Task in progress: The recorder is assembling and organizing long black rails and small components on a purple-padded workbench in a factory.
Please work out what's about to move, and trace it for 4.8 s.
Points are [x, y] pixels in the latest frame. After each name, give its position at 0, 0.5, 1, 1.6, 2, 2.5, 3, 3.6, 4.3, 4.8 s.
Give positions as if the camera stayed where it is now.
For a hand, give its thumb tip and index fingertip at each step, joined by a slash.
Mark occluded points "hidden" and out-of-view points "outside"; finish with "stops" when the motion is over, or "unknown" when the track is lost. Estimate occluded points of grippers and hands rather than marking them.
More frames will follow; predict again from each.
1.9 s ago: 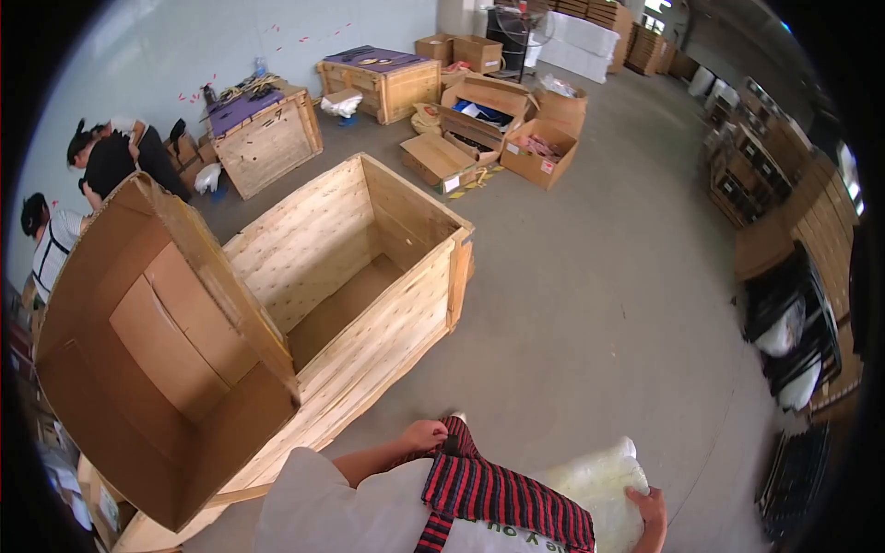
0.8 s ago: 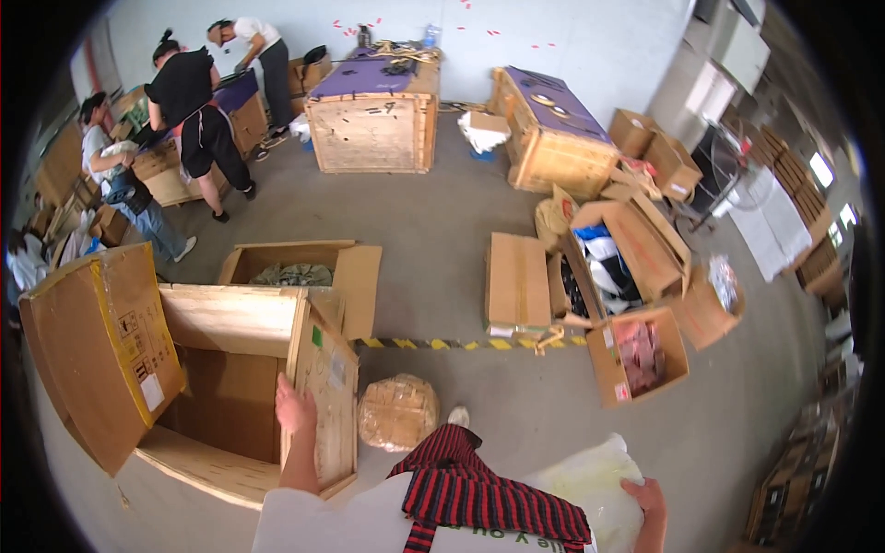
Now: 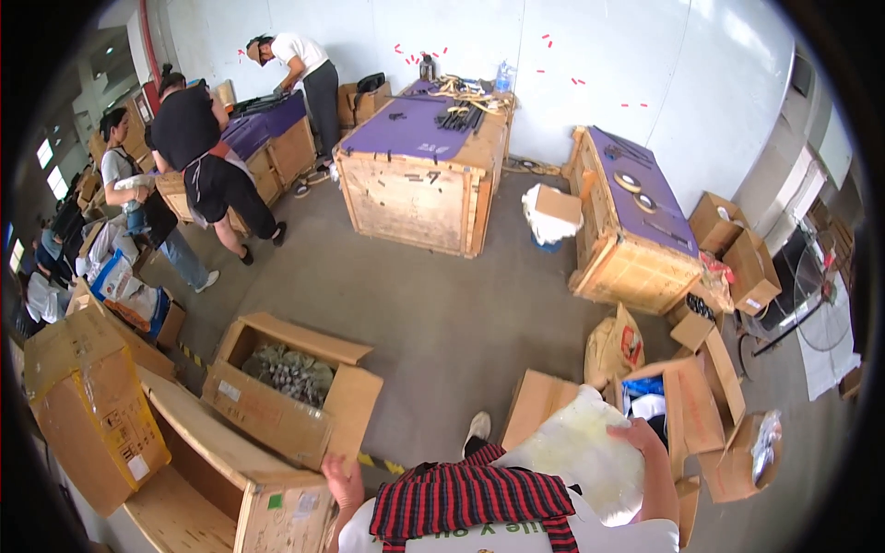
white foam-wrapped package: [581, 453] [593, 308] [588, 228] [571, 167] [562, 153] [547, 142] [524, 125] [487, 114] [472, 119] [445, 97]
left hand: [354, 465]/[343, 457] [418, 344]/[414, 347] [462, 207]/[460, 211] [488, 217]/[487, 223] [475, 215]/[473, 222] [488, 222]/[485, 231] [460, 240]/[460, 248] [423, 276]/[427, 281] [370, 248]/[370, 258] [332, 215]/[333, 221]
right hand: [609, 433]/[614, 432] [614, 288]/[617, 292] [605, 214]/[607, 219] [586, 151]/[596, 161] [573, 136]/[575, 143] [556, 128]/[556, 131] [531, 107]/[532, 110] [501, 88]/[503, 94] [490, 93]/[494, 99] [443, 87]/[452, 91]

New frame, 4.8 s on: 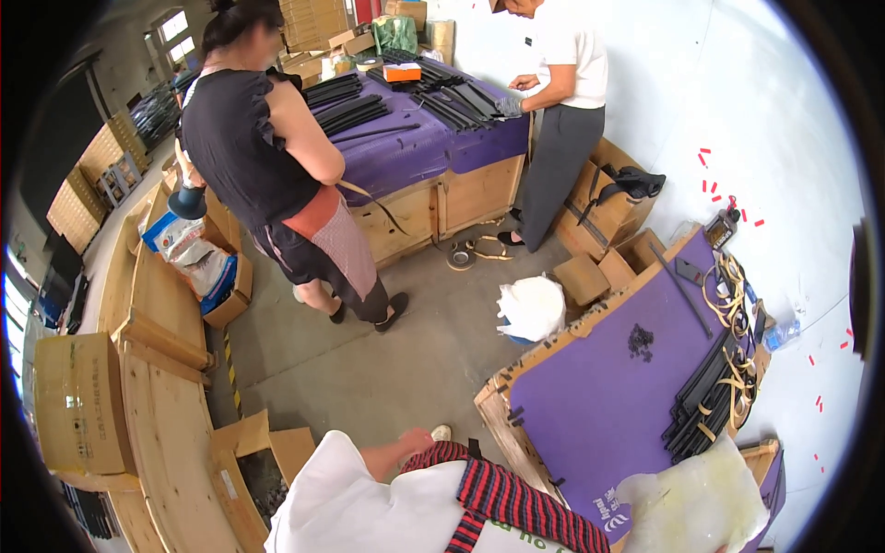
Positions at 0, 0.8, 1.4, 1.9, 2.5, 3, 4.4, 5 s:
white foam-wrapped package: [694, 505] [664, 407] [570, 235] [568, 197] [571, 210] [545, 214] stops
left hand: [430, 444]/[427, 446] [426, 376]/[424, 379] [381, 317]/[377, 323] [386, 332]/[384, 339] [416, 300]/[414, 304] [419, 307]/[414, 313] [418, 307]/[414, 311] [413, 311]/[408, 318]
right hand: [710, 497]/[713, 491] [706, 448]/[721, 450] [622, 228]/[629, 244] [603, 165]/[604, 173] [589, 188]/[587, 190] [559, 195]/[559, 198] [553, 189]/[558, 194] [552, 186]/[559, 194]

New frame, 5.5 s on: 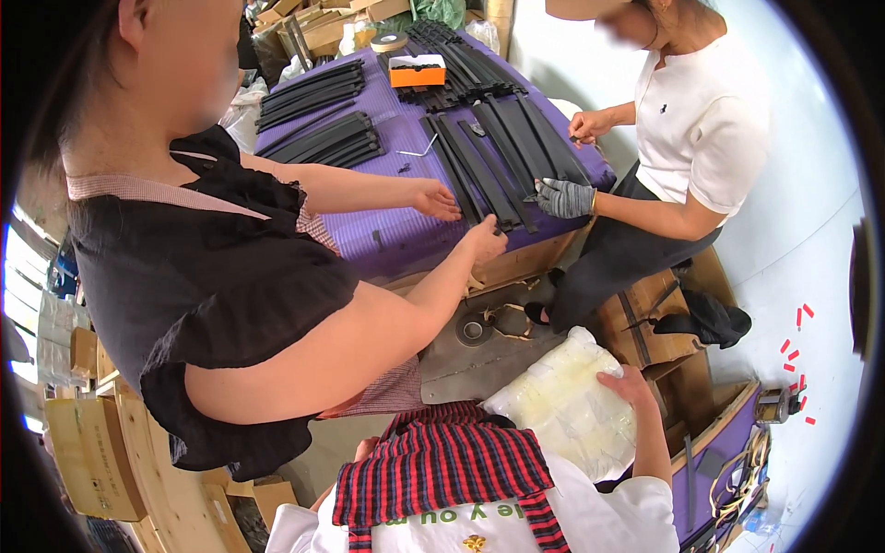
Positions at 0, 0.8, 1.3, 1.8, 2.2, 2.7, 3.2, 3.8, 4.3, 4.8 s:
white foam-wrapped package: [570, 405] [576, 417] [567, 436] [572, 447] [583, 439] [591, 432] [591, 422] [589, 425] stops
left hand: [384, 439]/[382, 438] [388, 437]/[388, 433] [383, 437]/[382, 435] [378, 437]/[379, 436] [387, 432]/[388, 431] [402, 430]/[402, 428] unknown
right hand: [599, 376]/[605, 377] [608, 397]/[614, 396] [607, 411]/[615, 418] [610, 425]/[616, 432] [625, 416]/[631, 422] [636, 409]/[638, 415] [627, 400]/[633, 402] [636, 392]/[637, 402] [633, 393]/[642, 403] [627, 396]/[640, 405]

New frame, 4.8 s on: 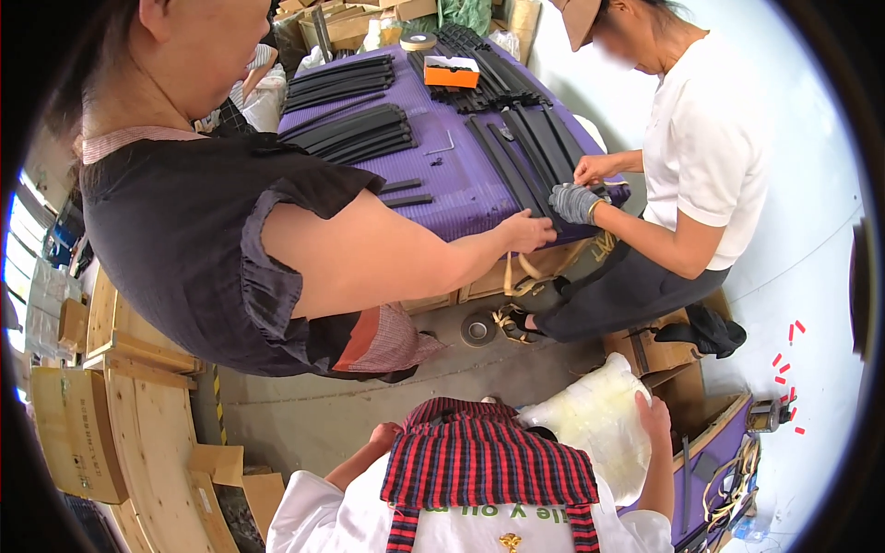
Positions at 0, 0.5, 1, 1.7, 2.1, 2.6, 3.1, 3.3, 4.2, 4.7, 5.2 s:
white foam-wrapped package: [595, 424] [596, 427] [596, 425] [589, 408] [592, 397] [594, 388] [592, 392] [591, 394] [600, 400] [601, 391] [587, 373]
left hand: [402, 432]/[403, 432] [402, 432]/[403, 431] [404, 436]/[403, 435] [401, 438]/[401, 435] [410, 433]/[408, 429] [415, 434]/[412, 431] [411, 432]/[411, 429] [408, 432]/[410, 430] [414, 431]/[412, 426] [424, 423]/[423, 421] [414, 433]/[415, 433]
right hand: [637, 395]/[647, 406] [641, 399]/[651, 407] [638, 397]/[646, 406] [631, 379]/[640, 388] [631, 366]/[640, 375] [628, 354]/[638, 362] [629, 357]/[639, 366] [628, 361]/[639, 370] [638, 371]/[648, 378] [637, 367]/[647, 373] [625, 362]/[638, 364]

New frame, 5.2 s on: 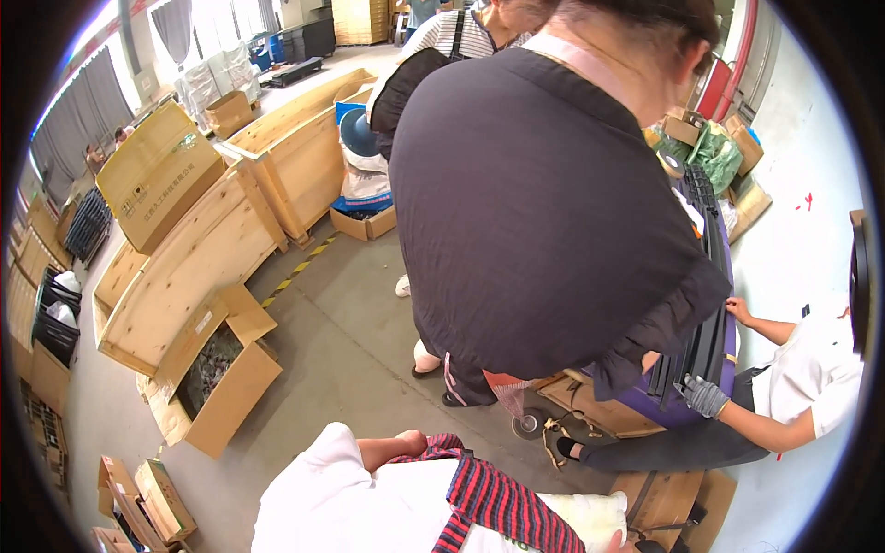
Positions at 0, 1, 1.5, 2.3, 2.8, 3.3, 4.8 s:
white foam-wrapped package: [584, 520] [564, 540] [598, 522] [565, 498] [529, 521] [476, 506] [297, 410]
left hand: [423, 448]/[422, 448] [403, 432]/[400, 427] [457, 442]/[457, 439] [420, 414]/[417, 416] [359, 408]/[358, 409] [368, 378]/[367, 379] [349, 284]/[350, 286]
right hand: [616, 534]/[619, 544] [611, 540]/outside [639, 523]/[639, 535] [601, 515]/[604, 526] [547, 551]/[568, 552] [502, 530]/[506, 550] [282, 423]/[272, 455]

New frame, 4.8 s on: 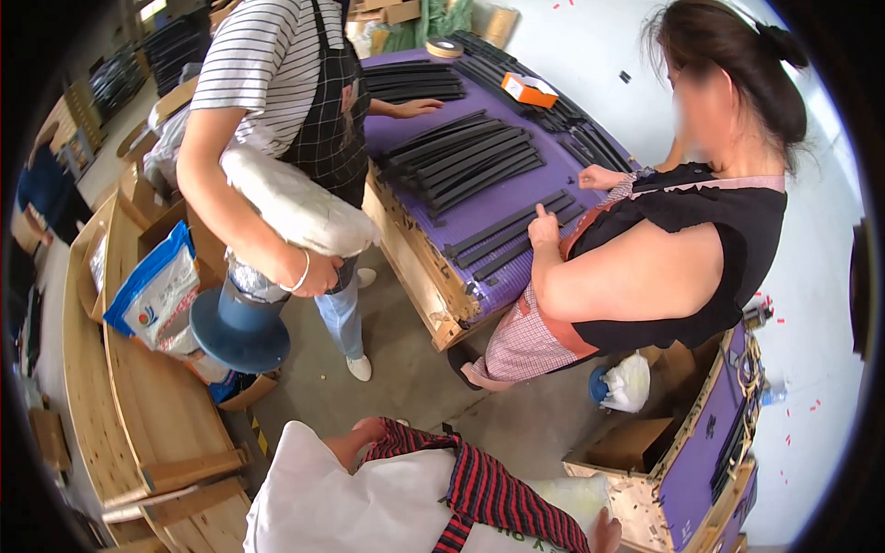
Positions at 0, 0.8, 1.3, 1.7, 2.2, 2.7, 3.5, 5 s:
white foam-wrapped package: [570, 505] [559, 512] [523, 517] [518, 498] [525, 494] [532, 489] [554, 501] [546, 477]
long black rail: hidden hidden hidden [470, 171] [471, 160] [469, 181] [420, 218] [370, 349]
left hand: [386, 435]/[382, 434] [495, 199]/[494, 196] [461, 171]/[450, 162] [462, 168]/[452, 165] [469, 175]/[465, 177] [461, 208]/[453, 206] [420, 256]/[410, 265] [344, 397]/[333, 402]
right hand: [604, 509]/[610, 520] [591, 529]/[596, 538] [545, 548]/outside [549, 519]/[547, 539] [558, 516]/[551, 532] [571, 504]/[568, 524] [594, 507]/[589, 522] [595, 466]/[604, 480]

